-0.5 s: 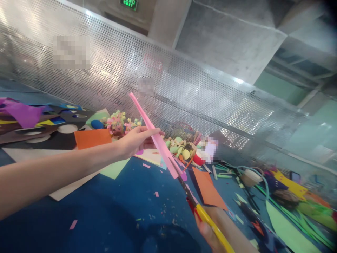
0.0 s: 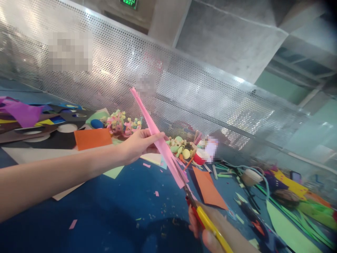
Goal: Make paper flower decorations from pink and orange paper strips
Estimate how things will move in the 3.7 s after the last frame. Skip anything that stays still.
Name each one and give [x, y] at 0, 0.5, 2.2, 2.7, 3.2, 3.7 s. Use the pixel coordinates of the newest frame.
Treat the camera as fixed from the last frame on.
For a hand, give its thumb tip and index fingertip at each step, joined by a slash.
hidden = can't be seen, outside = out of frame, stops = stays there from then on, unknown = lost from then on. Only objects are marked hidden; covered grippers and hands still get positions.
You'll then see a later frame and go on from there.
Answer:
long pink paper strip: [159, 141] [161, 143] [165, 144] [169, 151] stops
yellow and red handled scissors: [196, 205] [196, 207] [199, 206] [200, 209] stops
right hand: [200, 233]/[195, 231] [207, 236]/[196, 229] [193, 222]/[188, 211] [208, 234]/[203, 235] unknown

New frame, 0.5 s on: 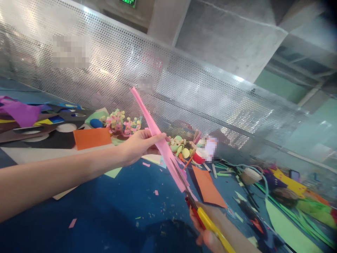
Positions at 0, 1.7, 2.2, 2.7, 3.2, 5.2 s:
long pink paper strip: [160, 142] [164, 143] [169, 150] [168, 149] [169, 149] [171, 160]
left hand: [166, 135]/[170, 139] [162, 129]/[166, 134] [167, 135]/[170, 142] [167, 135]/[170, 141] [166, 134]/[171, 139] [164, 134]/[166, 136]
right hand: [205, 234]/[195, 227] [193, 221]/[187, 210] [207, 232]/[203, 233] unknown

